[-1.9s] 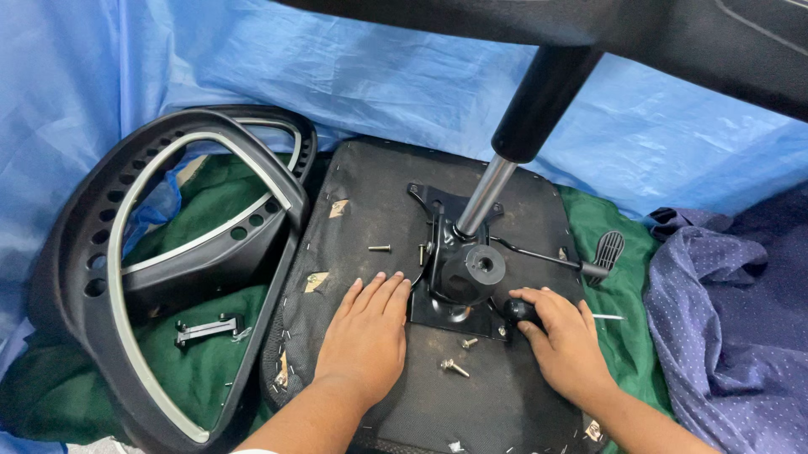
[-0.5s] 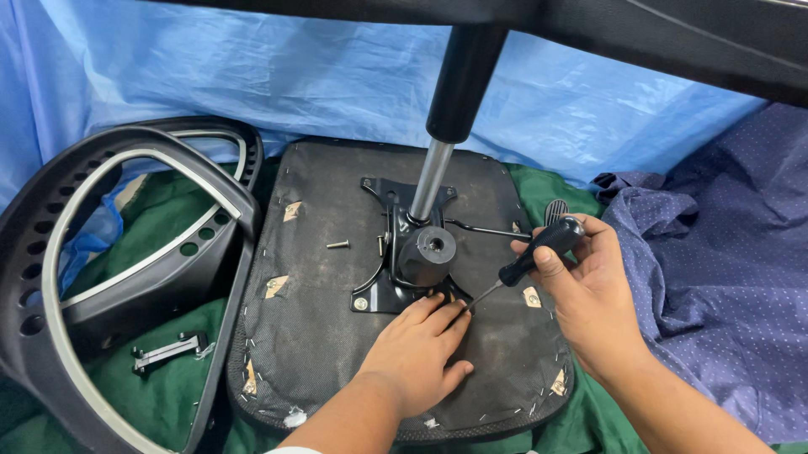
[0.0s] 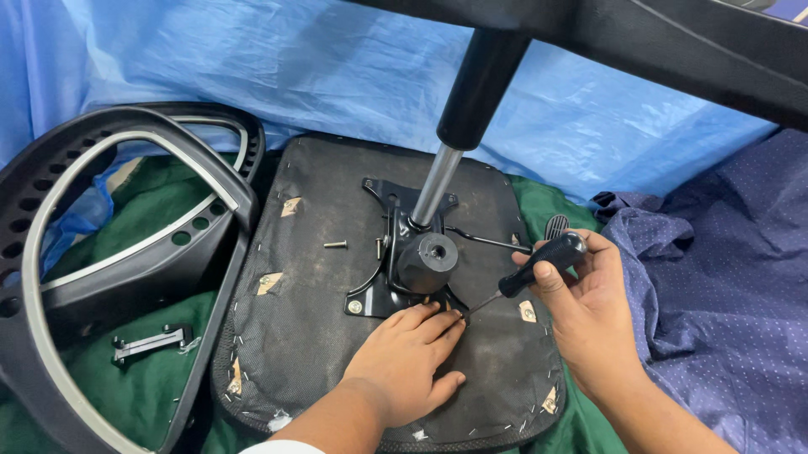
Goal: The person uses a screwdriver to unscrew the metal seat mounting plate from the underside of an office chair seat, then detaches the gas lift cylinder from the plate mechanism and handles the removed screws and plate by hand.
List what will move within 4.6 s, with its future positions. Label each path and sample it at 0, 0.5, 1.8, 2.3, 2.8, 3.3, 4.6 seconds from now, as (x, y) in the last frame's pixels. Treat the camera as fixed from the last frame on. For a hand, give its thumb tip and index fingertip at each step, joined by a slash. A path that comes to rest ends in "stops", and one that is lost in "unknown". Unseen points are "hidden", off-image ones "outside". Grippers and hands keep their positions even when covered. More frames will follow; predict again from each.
right hand: (540, 265)/(563, 238) (532, 271)/(581, 227) (556, 254)/(557, 233) (583, 261)/(571, 241) (561, 265)/(559, 247) (556, 265)/(549, 244) (542, 274)/(547, 249)

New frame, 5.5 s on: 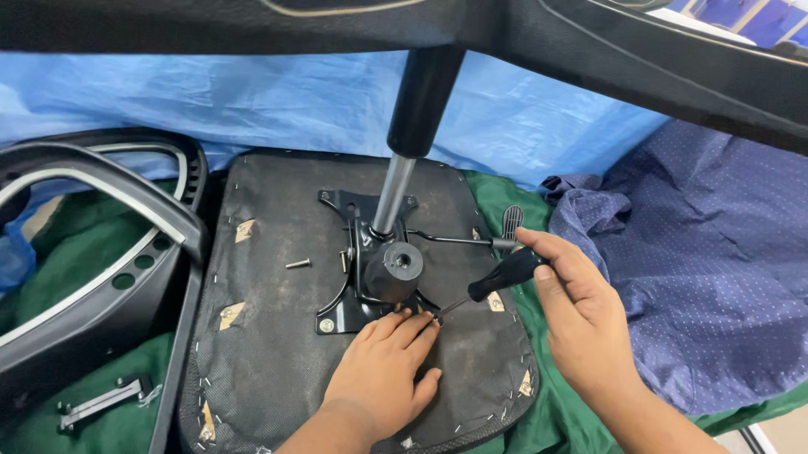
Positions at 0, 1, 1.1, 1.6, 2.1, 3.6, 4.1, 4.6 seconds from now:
left hand: (436, 374)/(432, 323) (435, 378)/(432, 324) (435, 379)/(433, 327) (438, 376)/(437, 326) (443, 377)/(442, 327) (422, 376)/(427, 326) (427, 370)/(431, 326) (424, 360)/(433, 327)
right hand: (539, 269)/(522, 235) (514, 254)/(497, 228) (514, 253)/(499, 221) (503, 251)/(487, 224) (495, 265)/(485, 240) (511, 271)/(488, 253) (519, 271)/(491, 246) (506, 277)/(494, 253)

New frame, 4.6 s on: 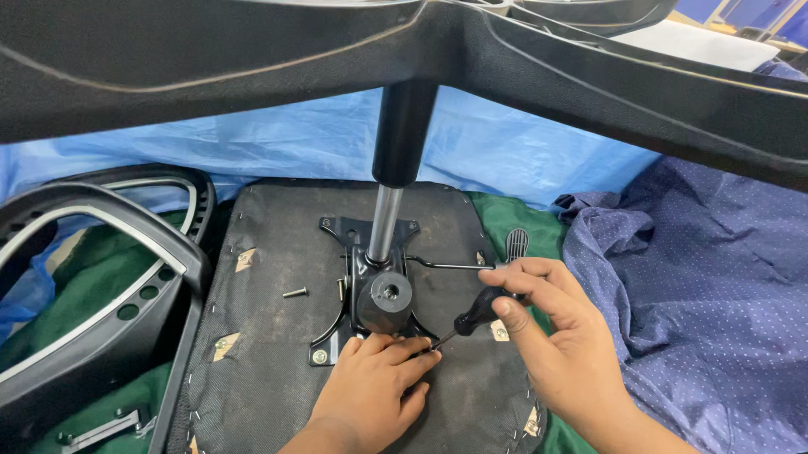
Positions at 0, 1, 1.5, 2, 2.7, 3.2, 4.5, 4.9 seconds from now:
right hand: (499, 307)/(488, 281) (502, 293)/(493, 258) (496, 294)/(502, 267) (513, 291)/(499, 261) (495, 297)/(481, 266) (500, 295)/(501, 274) (503, 295)/(485, 270) (493, 306)/(495, 285)

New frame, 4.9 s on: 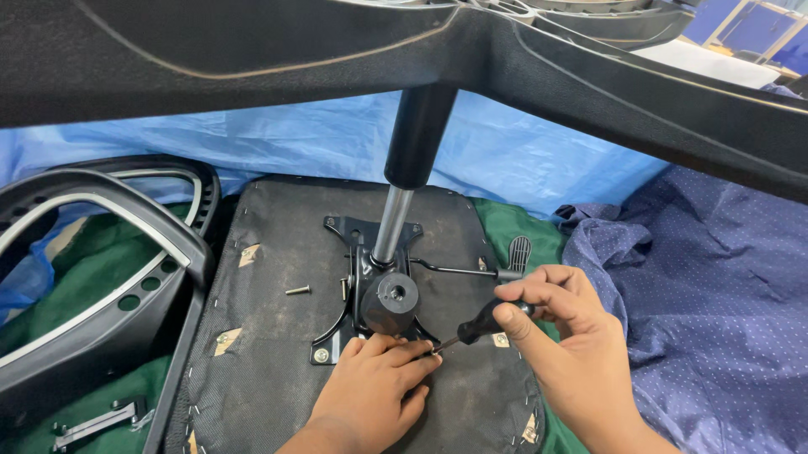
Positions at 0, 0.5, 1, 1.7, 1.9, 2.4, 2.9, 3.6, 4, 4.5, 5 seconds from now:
silver screw: (436, 352) (438, 352) (438, 352) (432, 351) (434, 352) (438, 354) (437, 361) (435, 370) (433, 357) stops
left hand: (423, 392)/(434, 361) (422, 393)/(434, 360) (424, 389)/(436, 358) (421, 383)/(430, 358) (422, 383)/(424, 373) (425, 402)/(434, 368) (453, 352)/(448, 344) (433, 373)/(433, 361) (416, 378)/(429, 352) (417, 376)/(429, 354) (416, 377)/(430, 360)
right hand: (499, 312)/(501, 290) (518, 304)/(501, 271) (513, 307)/(510, 283) (506, 307)/(502, 277) (506, 299)/(502, 280) (520, 284)/(496, 262) (507, 290)/(501, 267) (509, 320)/(501, 283) (510, 309)/(517, 278) (525, 309)/(521, 274) (517, 304)/(516, 277)

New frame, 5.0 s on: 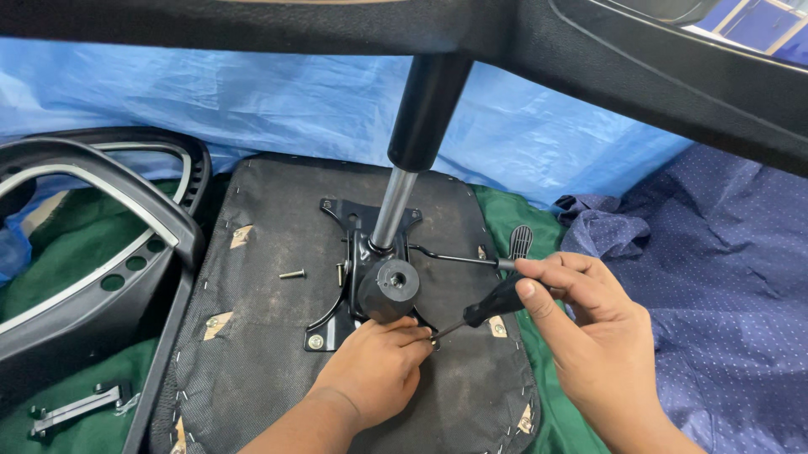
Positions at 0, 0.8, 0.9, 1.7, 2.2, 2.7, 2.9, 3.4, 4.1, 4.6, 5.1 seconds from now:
right hand: (524, 292)/(523, 265) (526, 292)/(528, 261) (528, 292)/(525, 260) (532, 292)/(522, 263) (534, 291)/(537, 257) (529, 296)/(523, 262) (536, 297)/(528, 261) (529, 294)/(524, 267) (530, 297)/(526, 269) (522, 303)/(527, 269) (545, 296)/(539, 259)

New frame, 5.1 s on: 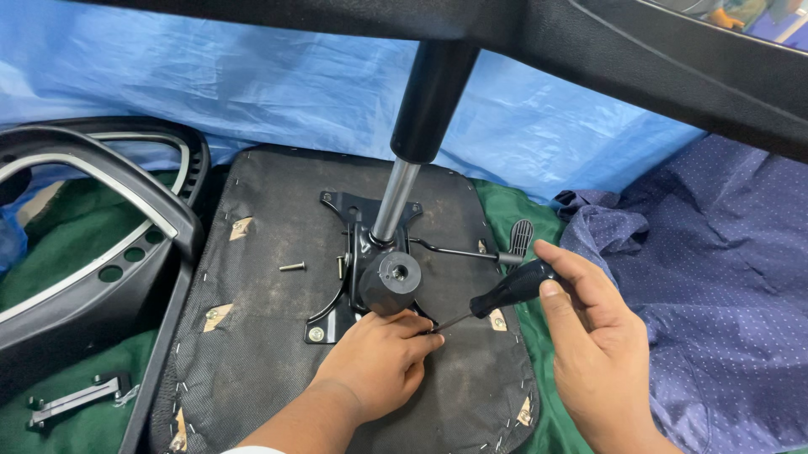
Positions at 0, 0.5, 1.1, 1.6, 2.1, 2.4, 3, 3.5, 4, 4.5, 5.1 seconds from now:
left hand: (419, 361)/(436, 343) (417, 363)/(435, 343) (421, 363)/(438, 343) (419, 363)/(437, 342) (419, 361)/(437, 337) (437, 386)/(439, 335) (427, 368)/(433, 342) (421, 359)/(430, 342) stops
right hand: (547, 290)/(541, 253) (531, 290)/(529, 263) (530, 289)/(537, 262) (538, 295)/(525, 264) (526, 289)/(531, 259) (539, 288)/(541, 254) (533, 289)/(536, 263) (541, 295)/(542, 259) (532, 292)/(543, 256) (527, 297)/(536, 262) (543, 294)/(538, 256)

